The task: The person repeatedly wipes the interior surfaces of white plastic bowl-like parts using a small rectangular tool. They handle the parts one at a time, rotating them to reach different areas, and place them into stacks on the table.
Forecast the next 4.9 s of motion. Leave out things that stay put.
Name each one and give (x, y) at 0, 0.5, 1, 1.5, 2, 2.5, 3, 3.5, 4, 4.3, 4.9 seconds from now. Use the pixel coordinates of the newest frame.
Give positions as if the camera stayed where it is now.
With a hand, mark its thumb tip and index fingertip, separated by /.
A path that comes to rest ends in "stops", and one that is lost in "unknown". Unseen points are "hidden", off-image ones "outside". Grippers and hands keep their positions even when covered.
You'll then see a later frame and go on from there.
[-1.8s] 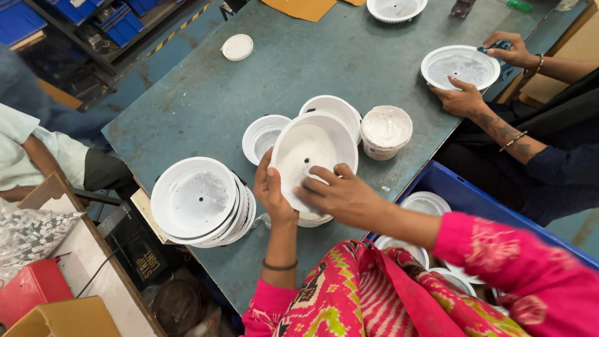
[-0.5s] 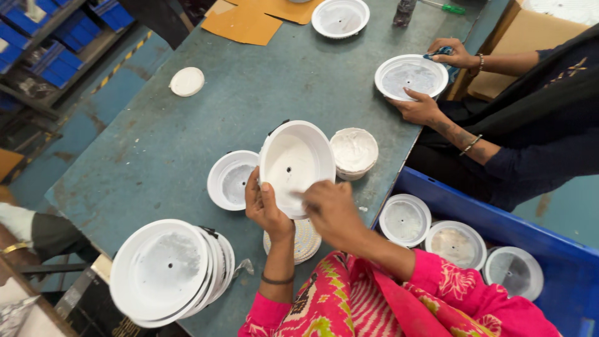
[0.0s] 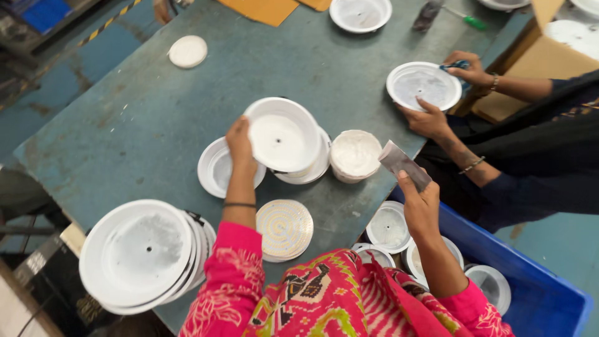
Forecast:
white plastic bowl housing: (281, 136) (285, 147) (274, 149) stops
rectangular metal scraper: (404, 166) (375, 163) (366, 179) (378, 140) (357, 149) (367, 140) (351, 147) (347, 156) (366, 133) (363, 133) (302, 206)
round LED disc plate: (284, 227) (284, 227) (284, 227) (271, 223) (244, 225) (259, 188) outside (265, 173) (271, 205) (286, 198) (299, 187)
left hand: (246, 118)/(249, 114) (276, 122)/(265, 115) (296, 247)/(295, 201) (284, 246)/(270, 190) (221, 234)/(234, 192) (262, 177)/(279, 168) outside (241, 181)/(243, 137) (256, 214)/(252, 175) (263, 209)/(274, 163) (272, 204)/(291, 147)
right hand: (401, 173)/(396, 167) (373, 173)/(370, 166) (366, 190)/(364, 181) (383, 148)/(385, 141) (366, 154)/(364, 150) (371, 146)/(372, 139) (356, 149)/(359, 150) (356, 159)/(356, 157) (375, 141)/(370, 133) (363, 139)/(361, 130) (317, 218)/(293, 199)

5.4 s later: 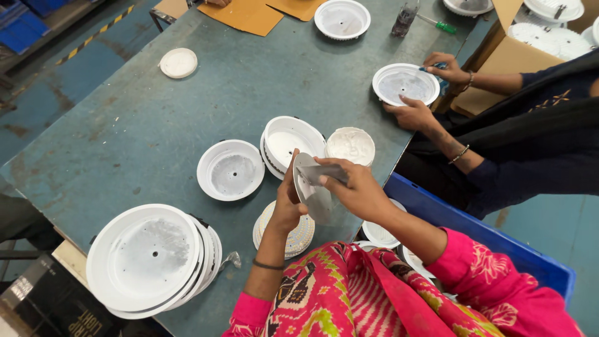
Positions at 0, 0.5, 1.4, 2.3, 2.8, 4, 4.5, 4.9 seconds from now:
rectangular metal scraper: (323, 174) (333, 221) (344, 210) (342, 178) (397, 173) (376, 132) (391, 167) (392, 165)
round LED disc plate: (312, 188) (310, 187) (303, 184) (305, 165) (297, 141) (289, 152) stops
white plastic bowl housing: (230, 170) (230, 170) (230, 170) (230, 170) (230, 170) (224, 167) (222, 176) (298, 230)
left hand: (304, 212)/(298, 152) (283, 200)/(296, 144) (291, 206)/(296, 140) (299, 214)/(279, 136) (296, 172)/(305, 136) (197, 178)/(184, 179) (234, 210)/(208, 193) (291, 256)/(274, 241)
right hand: (323, 181)/(316, 163) (344, 224)/(316, 216) (355, 211)/(332, 199) (359, 196)/(345, 179) (396, 180)/(393, 168) (382, 130)/(383, 117) (390, 171)/(389, 168) (390, 169)/(389, 165)

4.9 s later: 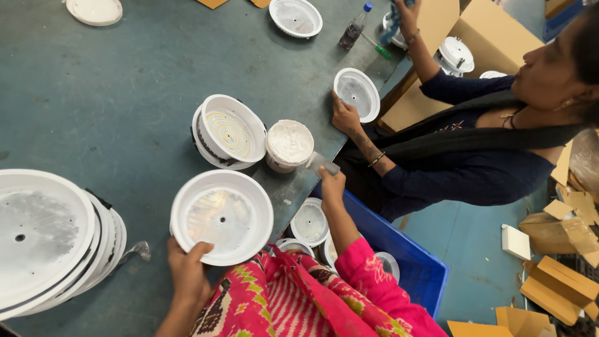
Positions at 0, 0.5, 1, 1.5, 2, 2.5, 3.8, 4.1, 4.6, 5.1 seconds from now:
rectangular metal scraper: (323, 165) (316, 163) (305, 138) (296, 136) (316, 125) (282, 135) (226, 152) (231, 181) (246, 177) (259, 174)
white plastic bowl housing: (222, 217) (239, 224) (247, 218) (238, 212) (237, 205) (251, 157) (258, 159) (262, 159) (272, 161) (275, 177)
left hand: (209, 245)/(192, 229) (229, 244)/(211, 226) (244, 236)/(225, 219) (234, 234)/(221, 216) (225, 212)/(224, 195) (225, 143)/(244, 138) (199, 162)/(212, 147) (193, 161)/(209, 146) (196, 151)/(212, 140) (209, 141)/(223, 134)
right hand: (321, 168)/(321, 164) (316, 165)/(315, 160) (305, 131)/(307, 126) (296, 136)/(297, 134) (315, 128)/(317, 120) (290, 144)/(274, 136) (231, 157)/(220, 142) (242, 178)/(223, 174) (237, 196)/(222, 183) (280, 200)/(263, 195)

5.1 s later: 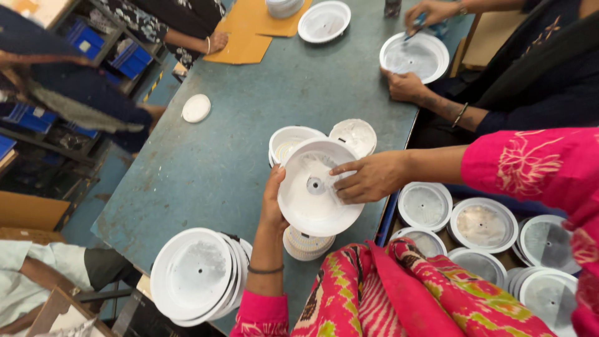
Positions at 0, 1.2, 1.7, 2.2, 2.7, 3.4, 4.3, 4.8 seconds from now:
rectangular metal scraper: (333, 182) (331, 172) (334, 185) (335, 178) (321, 153) (313, 145) (320, 149) (354, 143)
white plastic bowl housing: (320, 186) (324, 192) (310, 178) (311, 172) (313, 168) (312, 168) (313, 170) (300, 172)
left hand: (281, 171)/(292, 160) (283, 183)/(294, 171) (273, 192)/(279, 173) (284, 203)/(275, 175) (294, 204)/(280, 177) (304, 206)/(283, 181) (302, 208)/(285, 182) (266, 208)/(263, 185)
right hand: (361, 198)/(344, 199) (349, 176)/(326, 167) (352, 189)/(326, 178) (351, 188)/(323, 166) (343, 161)/(314, 147) (320, 151)/(305, 137) (329, 157)/(313, 142) (361, 144)/(349, 136)

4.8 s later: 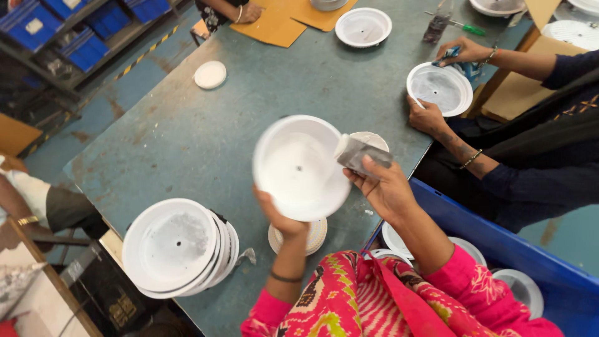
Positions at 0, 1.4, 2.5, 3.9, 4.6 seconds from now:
rectangular metal scraper: (361, 155) (376, 192) (297, 216) (312, 235) (318, 202)
white plastic bowl housing: (301, 168) (227, 165) stops
round LED disc plate: (301, 233) (301, 233) (289, 209) (286, 212) (285, 198)
left hand: (260, 194)/(262, 171) (323, 251)/(318, 196) (276, 230)/(282, 166) (246, 212)/(293, 167) (262, 216)/(275, 153)
right hand: (368, 158)/(358, 147) (383, 193)/(374, 188) (306, 224)/(286, 205) (329, 245)/(306, 241) (329, 209)/(307, 191)

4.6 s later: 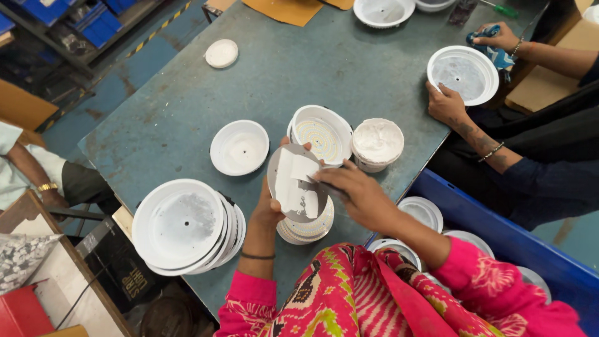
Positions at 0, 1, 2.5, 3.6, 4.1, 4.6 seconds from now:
rectangular metal scraper: (328, 187) (312, 182) (432, 120) (380, 137) (399, 119) (322, 168)
round LED disc plate: (297, 183) (265, 149) (241, 152) stops
white plastic bowl housing: (178, 224) (178, 224) (187, 218) (285, 229) (307, 193) (337, 176)
left hand: (273, 199)/(287, 137) (263, 150)/(229, 114) (159, 224)/(137, 225) (255, 239)/(265, 224) (286, 193)/(283, 185) (299, 167)/(314, 156)
right hand: (339, 195)/(319, 177) (339, 187)/(308, 180) (430, 130)/(425, 118) (377, 137)/(379, 139) (399, 117)/(395, 111) (349, 171)/(323, 173)

